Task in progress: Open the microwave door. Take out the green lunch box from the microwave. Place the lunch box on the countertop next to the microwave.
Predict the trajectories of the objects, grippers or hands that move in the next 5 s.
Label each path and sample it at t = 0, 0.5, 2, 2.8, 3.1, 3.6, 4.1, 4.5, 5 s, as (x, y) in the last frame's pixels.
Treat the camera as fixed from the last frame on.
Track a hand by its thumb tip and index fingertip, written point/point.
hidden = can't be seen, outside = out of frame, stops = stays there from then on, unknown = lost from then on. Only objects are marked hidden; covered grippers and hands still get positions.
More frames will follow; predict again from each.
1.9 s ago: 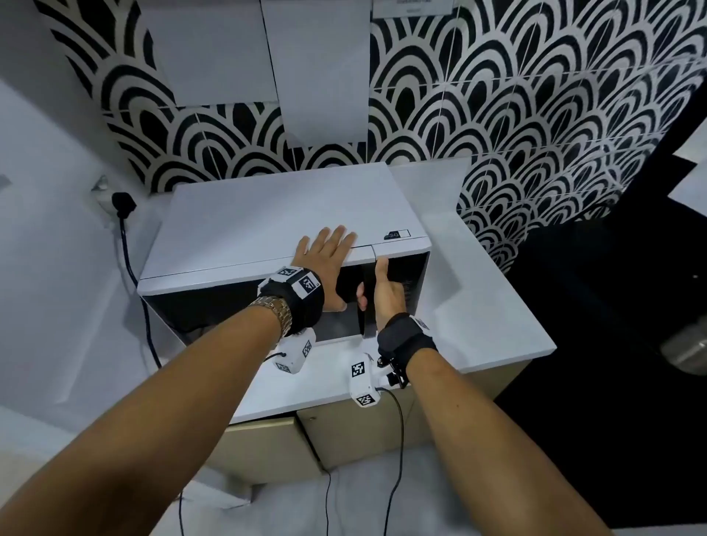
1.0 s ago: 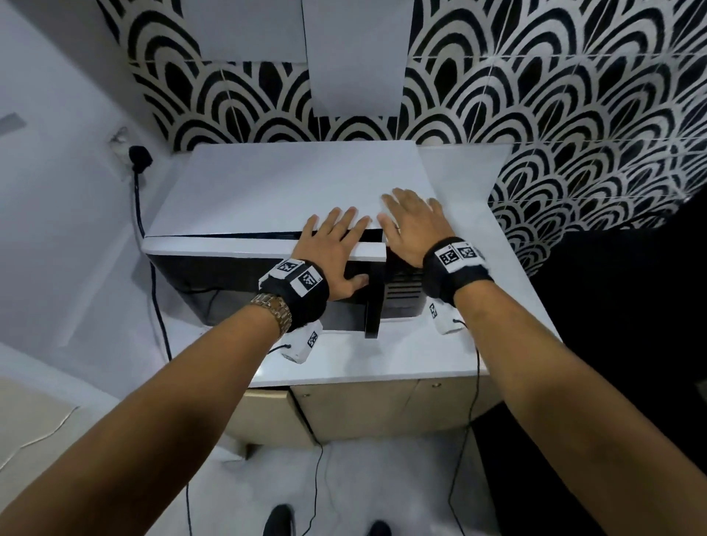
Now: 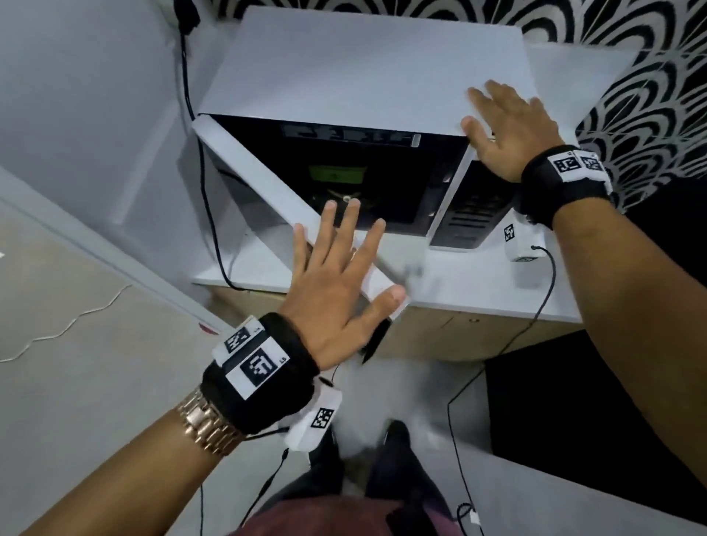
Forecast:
microwave door: (285, 227) (228, 253) (173, 269) stops
green lunch box with yellow lid: (337, 171) (337, 171) (347, 169) (363, 179) (366, 196) (381, 261) (441, 320) (489, 310) (543, 281)
left hand: (401, 287)/(381, 218) (348, 340)/(290, 277) (318, 153)/(310, 141) (355, 176)/(326, 180) (350, 208)/(338, 197) (356, 276)/(349, 249) (415, 323)/(413, 302) (489, 337)/(449, 280) (549, 337)/(509, 258)
right hand: (468, 120)/(475, 92) (467, 120)/(474, 92) (469, 120)/(475, 91) (470, 119)/(475, 91) (455, 139)/(474, 104) (447, 244)/(465, 205) (478, 288)/(487, 284) (534, 281)/(529, 286) (586, 262)/(583, 276)

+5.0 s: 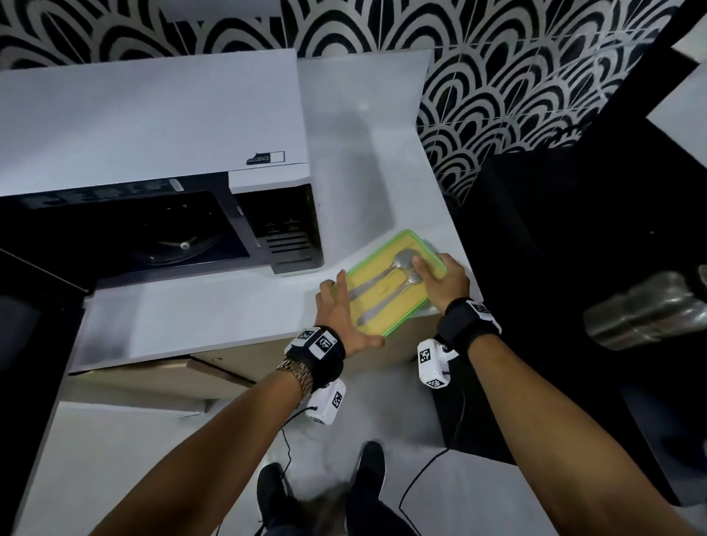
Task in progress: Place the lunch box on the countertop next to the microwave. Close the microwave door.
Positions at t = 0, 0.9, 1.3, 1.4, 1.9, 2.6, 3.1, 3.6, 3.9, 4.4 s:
microwave door: (28, 365) (28, 365) (28, 365) (28, 365) (28, 365) (28, 365) (37, 333) (71, 318) (115, 313) (143, 274)
green lunch box with yellow lid: (390, 283) (392, 220) stops
left hand: (388, 343)/(343, 271) (399, 255)/(373, 216) (400, 255)/(373, 216) (403, 259)/(372, 217) (380, 299)/(357, 243) (100, 383)/(79, 328) outside outside outside (86, 432)/(113, 381)
right hand: (416, 257)/(423, 269) (415, 225)/(422, 205) (414, 226)/(420, 203) (414, 225)/(422, 202) (386, 258)/(394, 238) (104, 325)/(101, 296) outside outside outside (109, 329)/(59, 315)

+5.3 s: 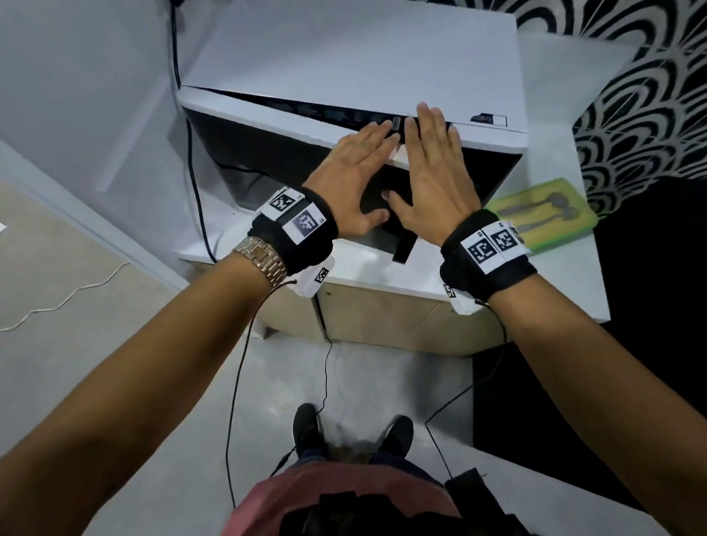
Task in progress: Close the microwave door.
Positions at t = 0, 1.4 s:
left hand: (387, 213)/(391, 134) (374, 170)/(373, 78)
right hand: (388, 190)/(413, 119) (389, 166)/(422, 91)

